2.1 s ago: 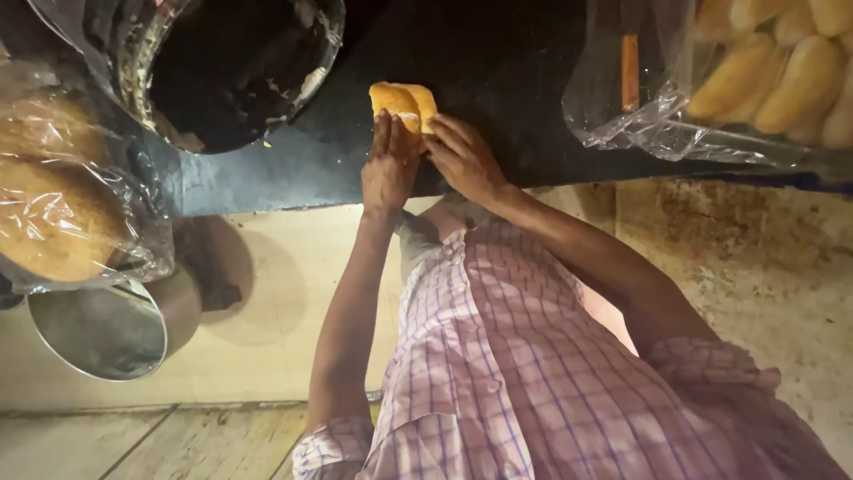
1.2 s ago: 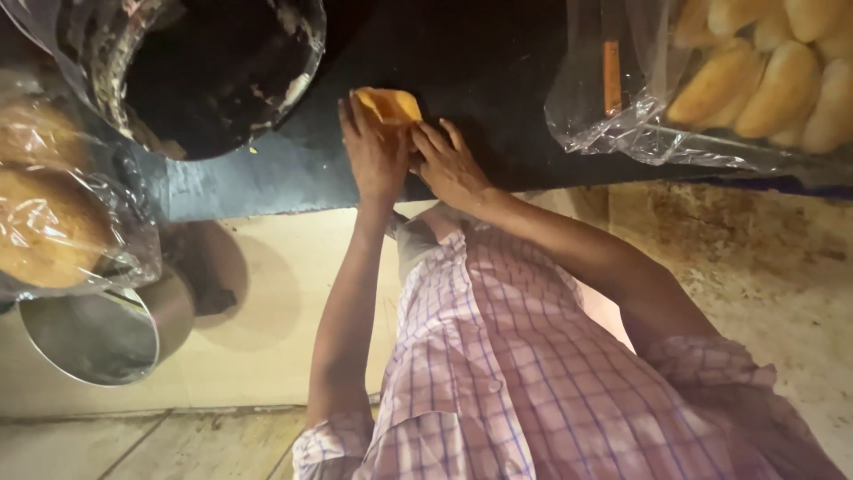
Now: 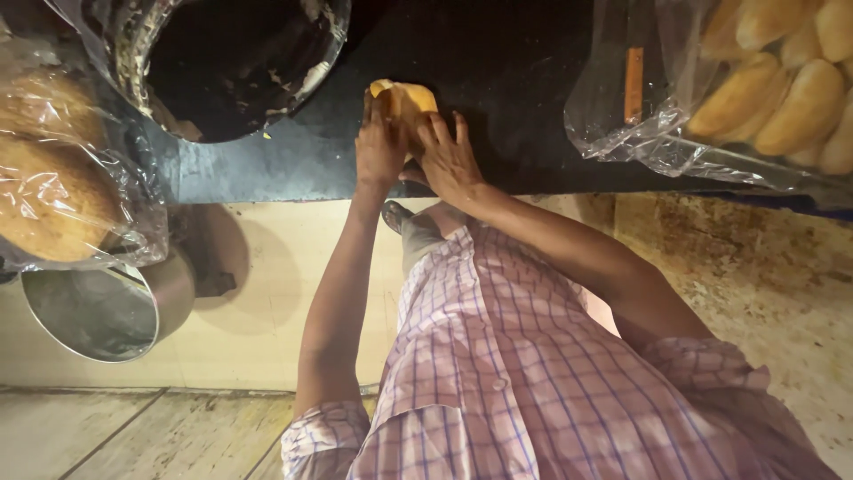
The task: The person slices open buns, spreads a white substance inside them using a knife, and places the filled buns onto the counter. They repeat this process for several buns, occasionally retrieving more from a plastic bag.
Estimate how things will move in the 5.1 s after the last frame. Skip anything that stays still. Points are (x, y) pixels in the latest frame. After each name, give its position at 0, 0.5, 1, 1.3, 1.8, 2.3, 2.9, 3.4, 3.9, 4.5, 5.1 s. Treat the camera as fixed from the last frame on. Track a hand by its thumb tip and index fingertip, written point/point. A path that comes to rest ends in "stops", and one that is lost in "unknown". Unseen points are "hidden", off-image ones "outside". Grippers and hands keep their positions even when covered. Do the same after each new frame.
golden bread bun: (403, 104) (404, 109) (403, 119) (397, 124) (400, 120) (384, 105) (384, 105) (384, 105) (384, 105) (377, 105) (387, 100)
serrated knife with orange handle: (636, 51) (636, 51) (636, 51) (636, 51) (636, 51) (551, 75) (470, 99) hidden hidden (426, 164) (447, 168)
left hand: (401, 121)/(381, 90) (393, 122)/(382, 93) (386, 128)/(379, 97) (390, 128)/(372, 99) (434, 137)/(402, 92) (349, 133)/(323, 106) (231, 156)/(189, 137) (150, 154)/(77, 123) (133, 217)/(77, 197) (356, 134)/(334, 102) (398, 120)/(362, 76)
right hand: (403, 178)/(418, 142) (399, 173)/(421, 146) (403, 184)/(411, 135) (511, 70)/(529, 43) (609, 113)/(619, 71) (579, 28)/(603, 14) (467, 120)/(466, 98) unknown

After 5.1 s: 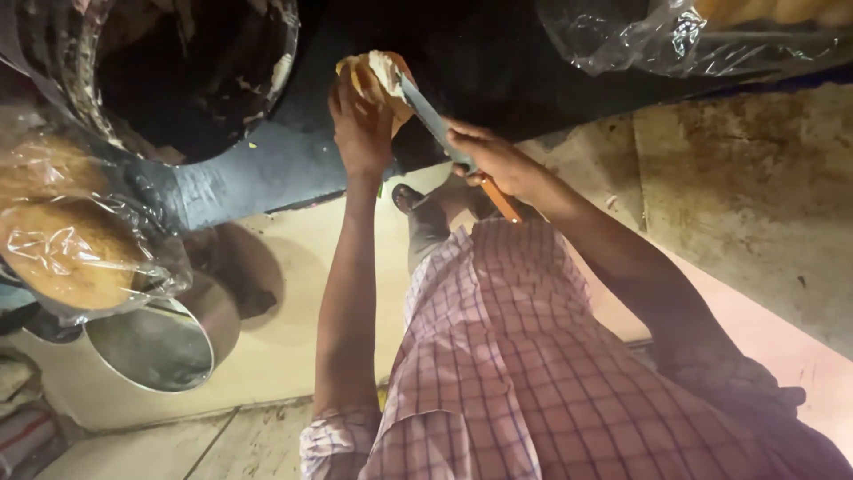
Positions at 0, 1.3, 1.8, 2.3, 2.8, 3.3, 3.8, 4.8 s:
golden bread bun: (376, 91) (374, 81) (378, 84) (366, 88) outside outside outside hidden
serrated knife with orange handle: (450, 141) (492, 137) (489, 102) (511, 102) (528, 90) (745, 127) outside (569, 91)
left hand: (390, 106)/(343, 70) (410, 114)/(359, 71) (435, 110)/(369, 65) (357, 93)/(348, 90) outside outside outside (444, 121)/(401, 83)
right hand: (452, 136)/(442, 122) (512, 178)/(502, 139) (501, 149)/(501, 100) (504, 132)/(510, 80) (518, 126)/(533, 66) (722, 125)/(785, 71) outside (580, 127)/(579, 92)

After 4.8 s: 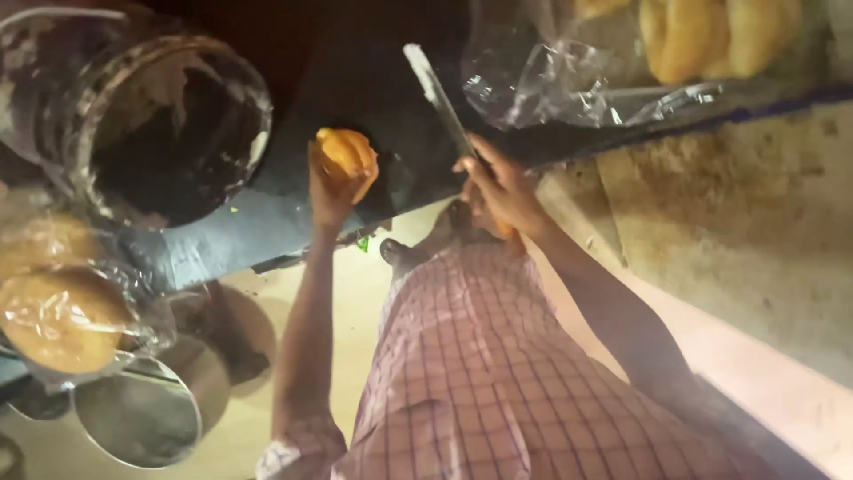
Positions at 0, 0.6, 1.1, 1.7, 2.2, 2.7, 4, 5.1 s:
golden bread bun: (348, 161) (346, 203) (316, 212) (309, 220) (314, 233) (329, 231) (309, 230) (247, 262)
serrated knife with orange handle: (460, 140) (380, 156) (302, 165) (270, 183) (270, 183) (270, 183) (270, 183) (237, 141)
left hand: (367, 174)/(325, 144) (354, 221)/(320, 204) (321, 239)/(296, 220) (300, 244)/(283, 222) (308, 236)/(292, 216) (317, 235)/(299, 214) (295, 243)/(294, 218) (233, 270)/(229, 255)
right hand: (473, 170)/(470, 140) (386, 165)/(381, 144) (300, 189)/(304, 150) (308, 224)/(317, 208) (318, 238)/(323, 212) (328, 233)/(344, 203) (333, 247)/(323, 207) (262, 155)/(239, 143)

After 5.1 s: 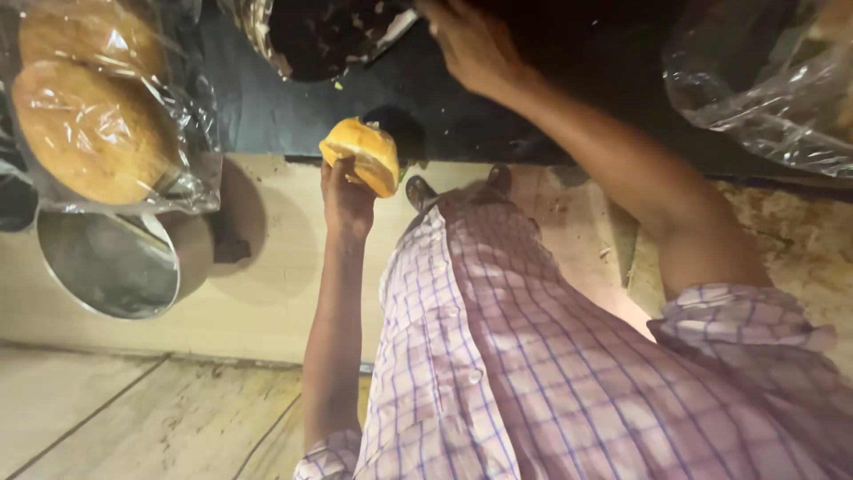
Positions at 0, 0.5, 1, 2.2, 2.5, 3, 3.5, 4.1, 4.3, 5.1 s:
golden bread bun: (361, 155) (362, 160) (363, 146) (441, 102) (441, 100) (447, 103) outside outside stops
serrated knife with orange handle: (424, 7) (448, 25) (470, 42) (519, 152) (544, 184) (659, 161) (705, 137) outside outside outside
left hand: (347, 158)/(342, 138) (348, 162)/(340, 136) (354, 148)/(344, 121) (447, 112)/(435, 88) (451, 112)/(437, 84) (471, 91)/(450, 83) outside (703, 28)/(710, 18) (748, 44)/(763, 14) outside

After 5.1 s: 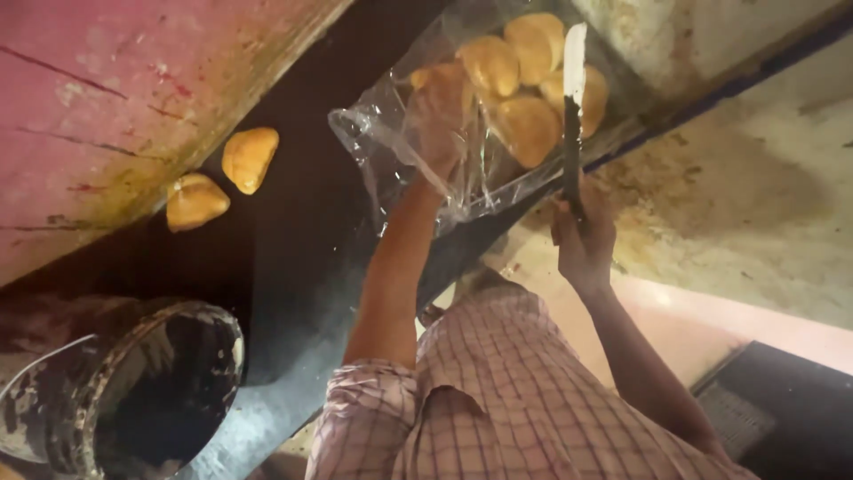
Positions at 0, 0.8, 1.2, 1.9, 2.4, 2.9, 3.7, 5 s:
golden bread bun: (440, 91) (305, 319) (287, 348) (269, 370) (294, 357) (310, 348) (291, 337) (292, 356)
serrated knife with orange handle: (573, 144) (378, 236) (308, 300) (265, 342) (280, 328) (289, 313) (293, 309) (280, 320)
left hand: (461, 92)/(448, 62) (332, 325)/(303, 302) (305, 346)/(256, 365) (262, 365)/(259, 350) (285, 362)/(276, 342) (297, 357)/(289, 333) (293, 343)/(267, 333) (293, 383)/(257, 367)
right hand: (562, 204)/(564, 183) (431, 261)/(412, 237) (317, 325)/(311, 311) (264, 374)/(275, 368) (287, 363)/(297, 353) (300, 349)/(305, 337) (312, 343)/(321, 339) (301, 362)/(299, 325)

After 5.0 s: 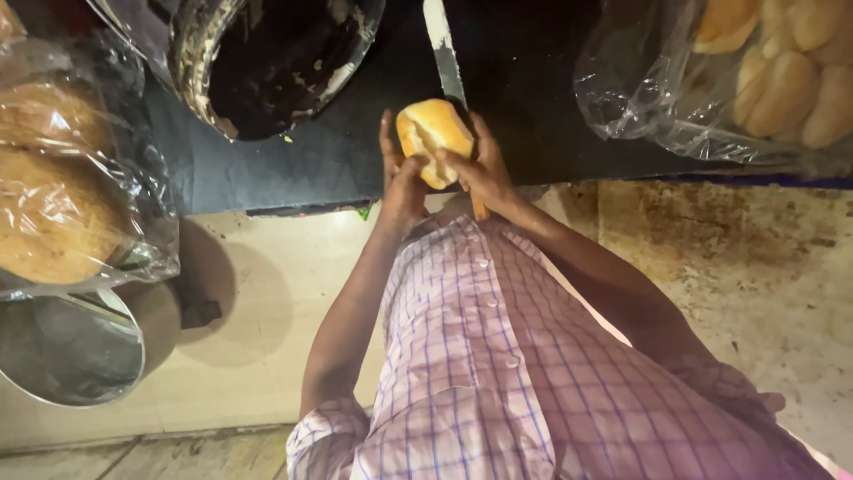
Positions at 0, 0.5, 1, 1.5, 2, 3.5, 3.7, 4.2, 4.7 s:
golden bread bun: (435, 140) (298, 147) (269, 180) (289, 164) (391, 130) (383, 138) (371, 149) (375, 133) (378, 135)
serrated knife with orange handle: (456, 96) (342, 70) (345, 82) (347, 93) (457, 151) hidden hidden (436, 157) (438, 197)
left hand: (422, 165)/(390, 117) (300, 165)/(270, 146) (269, 197)/(248, 174) (287, 180)/(247, 160) (389, 141)/(371, 109) (365, 145)/(348, 118) (357, 147)/(343, 122) (351, 141)/(344, 115) (358, 146)/(346, 120)
right hand: (442, 154)/(457, 118) (380, 107)/(366, 75) (304, 47)/(305, 36) (353, 95)/(335, 82) (480, 178)/(464, 152) unknown

